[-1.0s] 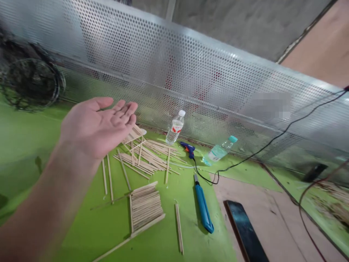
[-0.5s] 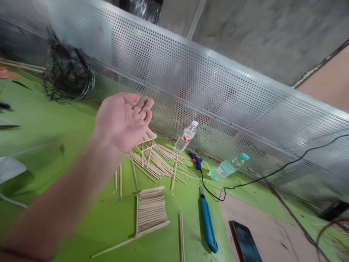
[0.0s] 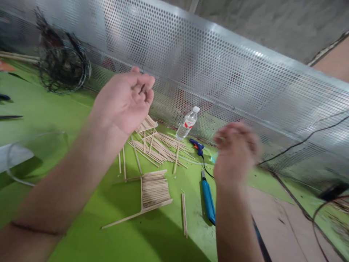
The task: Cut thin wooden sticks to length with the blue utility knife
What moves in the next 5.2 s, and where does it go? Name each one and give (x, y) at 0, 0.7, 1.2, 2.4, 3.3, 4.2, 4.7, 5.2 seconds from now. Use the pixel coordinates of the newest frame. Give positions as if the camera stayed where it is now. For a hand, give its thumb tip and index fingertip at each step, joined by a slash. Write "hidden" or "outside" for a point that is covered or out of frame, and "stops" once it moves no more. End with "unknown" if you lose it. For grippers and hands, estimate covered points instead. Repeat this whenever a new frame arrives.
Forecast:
thin wooden stick: (176, 159) (178, 157) (191, 123) (164, 117) (163, 115) (152, 92) (191, 114) (192, 116)
left hand: (141, 84)/(133, 66) (143, 89)/(136, 77) (161, 101)/(153, 89) (139, 75)/(136, 76) (145, 80)/(137, 86) (143, 66)/(143, 77) (196, 131)/(195, 136) (195, 133)/(192, 136)
right hand: (221, 131)/(218, 124) (179, 158)/(179, 149) (194, 136)/(187, 130) (173, 141)/(172, 138) (177, 144)/(180, 145) (186, 139)/(188, 140) (198, 131)/(198, 135) (201, 130)/(200, 135)

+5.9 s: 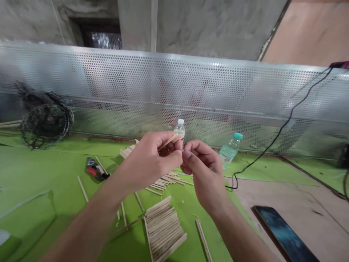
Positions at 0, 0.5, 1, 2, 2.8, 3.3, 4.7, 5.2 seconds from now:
thin wooden stick: (162, 146) (163, 146) (167, 147) (180, 148) (178, 148) stops
left hand: (180, 154)/(175, 159) (183, 153)/(177, 159) (186, 153)/(181, 157) (188, 153)/(184, 157) (188, 154)/(186, 156) (187, 151)/(183, 154) (187, 155)/(181, 158) (183, 155)/(181, 156)
right hand: (182, 149)/(184, 155) (184, 149)/(187, 157) (185, 148)/(188, 156) (185, 152)/(192, 158) (188, 146)/(192, 156) (190, 145)/(192, 155) (187, 146)/(191, 158) (187, 145)/(192, 158)

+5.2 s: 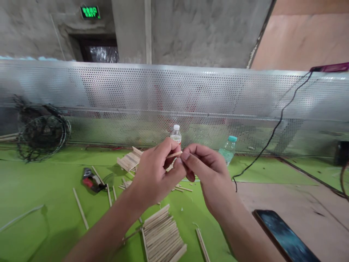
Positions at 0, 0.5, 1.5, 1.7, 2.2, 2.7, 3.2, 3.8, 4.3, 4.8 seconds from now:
thin wooden stick: (171, 156) (170, 158) (170, 159) (170, 158) (167, 152) (167, 157) (169, 156) (165, 151) (142, 153) (172, 180)
left hand: (177, 162)/(175, 163) (177, 160)/(178, 158) (177, 161)/(172, 164) (174, 161)/(173, 164) (170, 155)/(171, 163) (175, 159)/(173, 162) (176, 157)/(172, 161) (173, 153)/(170, 155) (134, 114)/(134, 147) (162, 144)/(177, 170)
right hand: (180, 151)/(185, 165) (183, 150)/(186, 162) (178, 156)/(182, 165) (176, 155)/(181, 165) (175, 154)/(179, 164) (177, 151)/(180, 161) (179, 152)/(179, 161) (183, 149)/(185, 157) (196, 143)/(196, 138) (202, 200)/(197, 192)

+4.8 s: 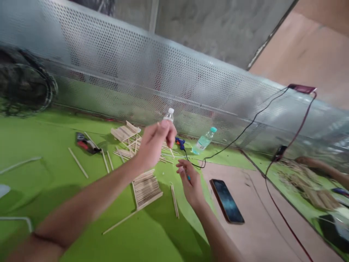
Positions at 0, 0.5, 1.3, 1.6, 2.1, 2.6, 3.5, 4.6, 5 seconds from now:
thin wooden stick: (168, 146) (167, 161) (161, 167) (160, 166) (159, 166) (156, 167) (152, 171) stops
left hand: (167, 121)/(172, 141) (155, 160)/(157, 163) (153, 170)/(153, 171) (152, 169)/(154, 171) (149, 172)/(152, 173) (148, 172)/(150, 172) (142, 172)/(143, 172) (141, 178)/(143, 175) (139, 177)/(142, 175)
right hand: (181, 167)/(178, 162) (176, 161)/(172, 161) (165, 165)/(163, 165) (167, 163)/(166, 162) (167, 164)/(169, 159) (166, 165)/(168, 156) (164, 168)/(163, 160) stops

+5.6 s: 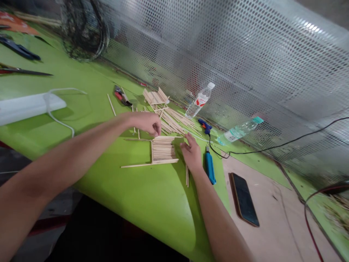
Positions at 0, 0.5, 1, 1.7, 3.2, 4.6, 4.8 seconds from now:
thin wooden stick: (170, 137) (170, 137) (170, 137) (170, 137) (171, 138) (177, 141) (176, 139)
blue utility knife: (210, 167) (210, 167) (210, 167) (210, 167) (185, 154) (191, 157) (188, 155)
left hand: (156, 136)/(158, 138) (156, 137)/(158, 138) (158, 137)/(158, 139) (159, 138)/(158, 140) (159, 137)/(157, 140) (166, 139)/(160, 144) (166, 139)/(160, 144)
right hand: (182, 143)/(183, 133) (181, 143)/(182, 134) (182, 144)/(183, 134) (192, 143)/(195, 133) (183, 153)/(181, 142) (188, 156)/(183, 144) (187, 155)/(183, 144)

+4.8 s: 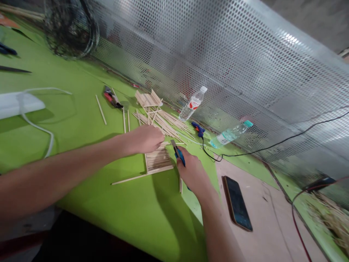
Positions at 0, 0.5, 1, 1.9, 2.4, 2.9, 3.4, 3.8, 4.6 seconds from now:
thin wooden stick: (169, 143) (170, 144) (170, 147) (171, 148) (169, 147) (176, 125) (184, 135) (183, 144) (173, 145)
blue utility knife: (182, 160) (183, 160) (186, 162) (186, 165) (190, 165) (192, 157) (196, 160) (194, 161) (188, 161)
glued wooden stick panel with long legs: (158, 159) (158, 159) (158, 159) (158, 159) (158, 159) (158, 159) (158, 159) (158, 159) (146, 159)
left hand: (159, 143)/(153, 148) (157, 142)/(152, 148) (162, 146)/(164, 144) (157, 147)/(160, 149) (159, 146)/(156, 152) (163, 125)/(158, 133) (169, 132)/(167, 135) (167, 144)/(164, 144) (144, 144)/(146, 143)
right hand: (181, 160)/(176, 148) (181, 160)/(176, 148) (182, 159)/(177, 149) (182, 161)/(176, 151) (182, 162)/(175, 152) (183, 147)/(185, 143) (195, 142)/(195, 142) (193, 141)/(192, 144) (184, 143)/(186, 147)

